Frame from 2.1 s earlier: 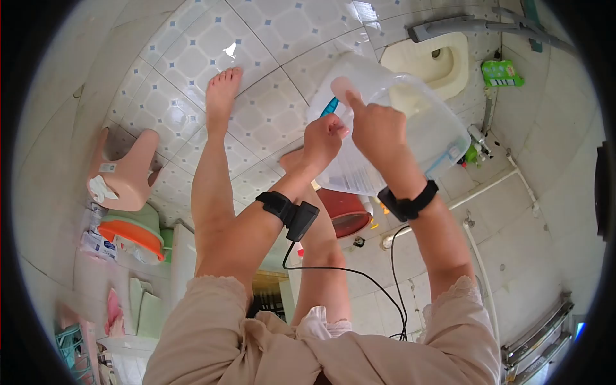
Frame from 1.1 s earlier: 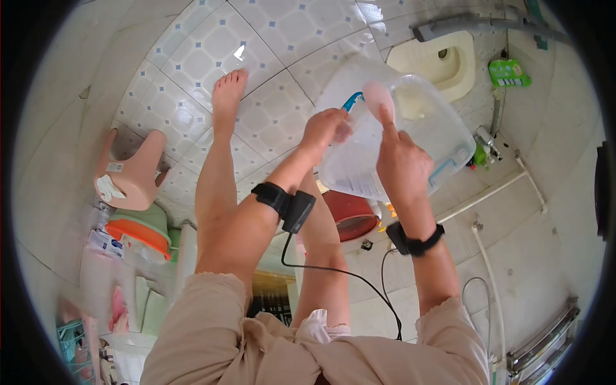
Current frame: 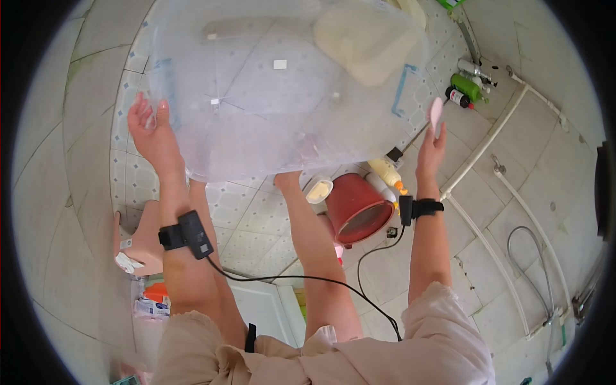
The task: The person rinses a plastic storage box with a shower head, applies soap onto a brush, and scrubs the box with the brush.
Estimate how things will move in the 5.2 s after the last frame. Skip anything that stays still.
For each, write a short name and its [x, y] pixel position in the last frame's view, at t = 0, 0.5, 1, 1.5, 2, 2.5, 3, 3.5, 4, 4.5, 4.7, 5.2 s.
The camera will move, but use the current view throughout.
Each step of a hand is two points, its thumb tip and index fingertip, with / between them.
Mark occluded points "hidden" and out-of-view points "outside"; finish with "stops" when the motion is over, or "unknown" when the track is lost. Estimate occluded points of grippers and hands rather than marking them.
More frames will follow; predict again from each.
clear plastic storage box with blue handles: [284, 85] [277, 94] [280, 81] [280, 86] [282, 89] [344, 90] [528, 129] [511, 125] [512, 146] [488, 143] [473, 149] [495, 162]
pink scrubbing brush: [436, 116] [401, 90] [416, 75] [408, 106] [410, 124] [462, 137] [563, 197] [506, 175] [509, 166] [477, 190] [502, 167] [509, 132]
left hand: [165, 103]/[149, 98] [293, 164]/[314, 144] [290, 164]/[315, 146] [290, 167]/[309, 150] [293, 167]/[312, 151] [370, 189]/[383, 171] [454, 220]/[457, 170] [521, 153]/[494, 122] [493, 183]/[491, 156] [461, 192]/[455, 173] [444, 209]/[435, 194] [468, 221]/[458, 202]
right hand: [426, 124]/[430, 117] [413, 104]/[403, 105] [423, 88]/[415, 85] [418, 117]/[412, 117] [422, 138]/[413, 138] [453, 147]/[452, 136] [532, 220]/[555, 197] [476, 210]/[504, 186] [488, 188]/[506, 169] [460, 216]/[483, 197] [482, 193]/[499, 176] [498, 165]/[510, 140]

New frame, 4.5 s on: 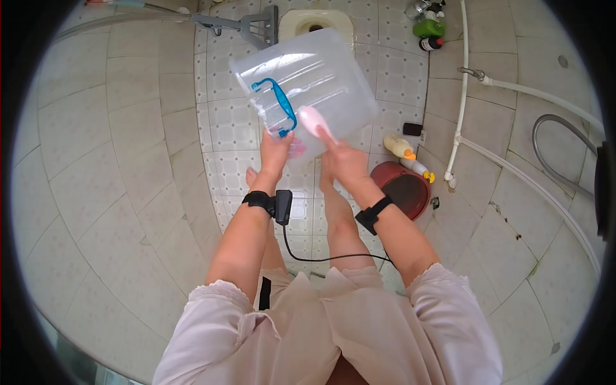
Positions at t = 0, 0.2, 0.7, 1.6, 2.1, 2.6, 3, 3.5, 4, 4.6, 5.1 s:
clear plastic storage box with blue handles: [308, 90] [304, 103] [304, 99] [300, 116] [307, 127] [302, 121] [301, 119] [303, 113] [307, 107] [310, 111] [280, 106]
pink scrubbing brush: [314, 123] [364, 83] [272, 89] [304, 109] [334, 125] [276, 120] [281, 76] [315, 136] [340, 141] [369, 127] [351, 108]
left hand: [293, 134]/[284, 128] [302, 148]/[295, 144] [300, 147]/[289, 140] [284, 153]/[285, 145] [280, 170]/[284, 172] [267, 163]/[271, 174] [265, 160]/[268, 173] [260, 143]/[263, 158] [255, 123]/[256, 140] [257, 121]/[255, 136] [243, 60]/[236, 72]
right hand: [338, 146]/[329, 122] [366, 116]/[364, 92] [308, 99]/[297, 80] [324, 133]/[313, 113] [336, 150]/[331, 131] [297, 136]/[285, 118] [295, 89]/[291, 77] [338, 152]/[331, 132] [356, 159]/[353, 141] [372, 147]/[372, 134] [356, 129]/[356, 116]

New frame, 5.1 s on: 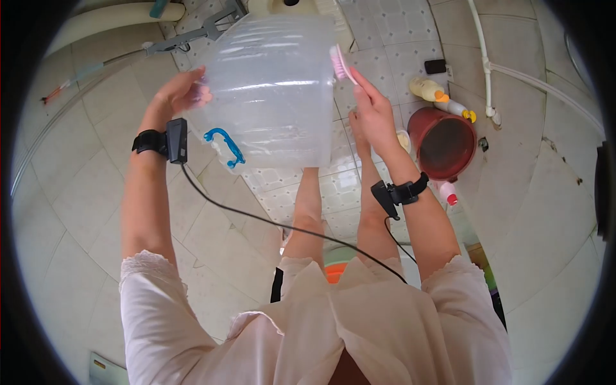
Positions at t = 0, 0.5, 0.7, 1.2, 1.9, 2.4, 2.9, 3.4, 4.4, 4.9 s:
clear plastic storage box with blue handles: [268, 94] [259, 93] [272, 88] [297, 82] [291, 82] [286, 83] [281, 82] [281, 83] [286, 84] [272, 94]
pink scrubbing brush: [342, 66] [329, 73] [326, 97] [332, 82] [331, 79] [331, 69] [329, 69] [325, 89] [326, 93] [326, 122]
left hand: [204, 68]/[204, 82] [295, 96]/[282, 60] [307, 106]/[292, 67] [313, 102]/[298, 64] unknown
right hand: [357, 90]/[353, 73] [339, 94]/[338, 78] [331, 121]/[334, 102] [337, 109]/[340, 91] [334, 105]/[338, 85] [331, 89]/[340, 72] [323, 79]/[327, 72] [328, 114]/[329, 97] [329, 114]/[329, 99] [323, 131]/[325, 124]

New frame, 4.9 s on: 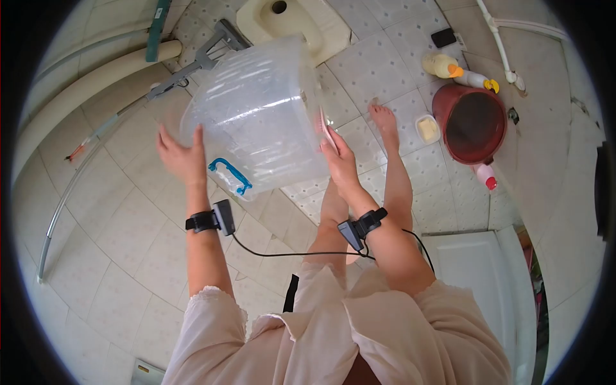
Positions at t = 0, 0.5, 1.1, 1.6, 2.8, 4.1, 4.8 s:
clear plastic storage box with blue handles: [260, 117] [288, 111] [280, 93] [293, 67] [315, 33] [313, 70] [303, 45]
pink scrubbing brush: [325, 130] [240, 95] [220, 73] [239, 115] [303, 69] [355, 94] [358, 74]
left hand: [203, 123]/[171, 119] [195, 153]/[212, 149] [270, 139]/[239, 126] [243, 132]/[273, 125] [300, 97]/[300, 101] [327, 121]/[325, 103] [324, 91]/[323, 75]
right hand: [323, 141]/[327, 131] [266, 137]/[260, 93] [245, 104]/[233, 72] [269, 138]/[250, 114] [327, 65]/[307, 59] [362, 114]/[357, 97] [371, 93]/[357, 77]

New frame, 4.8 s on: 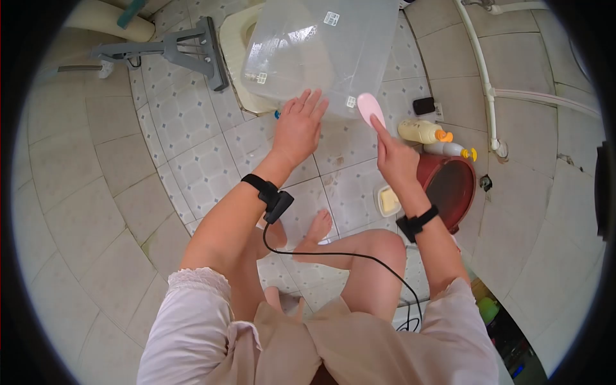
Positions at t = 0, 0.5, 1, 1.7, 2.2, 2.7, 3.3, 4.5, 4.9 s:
clear plastic storage box with blue handles: [321, 50] [314, 46] [307, 47] [308, 49] [309, 51] [308, 52] [307, 59] [302, 54] [307, 58]
pink scrubbing brush: [371, 111] [364, 93] [357, 116] [354, 109] [362, 87] [382, 77] [351, 89] [353, 101] [352, 113]
left hand: [316, 123]/[326, 99] [306, 115]/[322, 99] [308, 108]/[313, 106] [307, 106]/[313, 106] [307, 107]/[313, 106] [308, 105]/[314, 105] [307, 106]/[312, 106] [310, 106]/[313, 106] [311, 102]/[317, 101]
right hand: [378, 138]/[372, 113] [373, 123]/[368, 101] [360, 143]/[359, 121] [358, 132]/[359, 110] [361, 117]/[363, 95] [373, 96]/[385, 74] [363, 116]/[373, 93] [352, 126]/[356, 106] [351, 138]/[355, 117]

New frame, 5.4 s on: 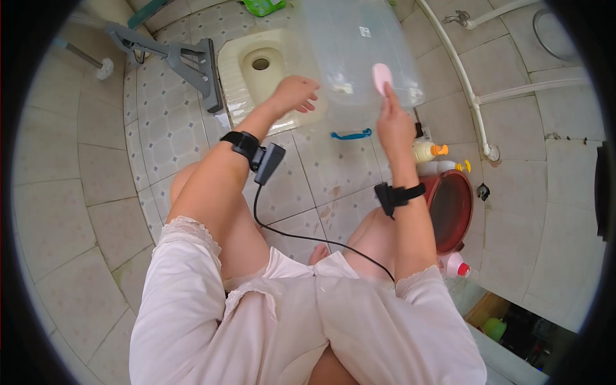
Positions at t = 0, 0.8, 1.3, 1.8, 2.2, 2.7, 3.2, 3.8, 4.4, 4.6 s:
clear plastic storage box with blue handles: [358, 56] [362, 59] [361, 63] [364, 66] [364, 68] [359, 67] [337, 93] [353, 97] [341, 108] [346, 104]
pink scrubbing brush: [383, 80] [363, 101] [361, 87] [370, 124] [369, 131] [405, 99] [387, 73] [342, 40] [390, 58] [313, 53]
left hand: [316, 84]/[313, 86] [340, 86]/[347, 80] [340, 92]/[348, 85] [340, 97]/[348, 91] [341, 102]/[347, 96] [338, 99]/[344, 97] [362, 157]/[363, 155] [272, 87]/[271, 92] [273, 92]/[256, 103] [278, 93]/[261, 107]
right hand: [382, 105]/[386, 88] [367, 124]/[366, 105] [369, 115]/[366, 93] [373, 144]/[371, 123] [373, 154]/[373, 131] [403, 113]/[405, 101] [384, 90]/[383, 77] [348, 50]/[345, 41] [381, 67]/[382, 57] [332, 68]/[332, 59]

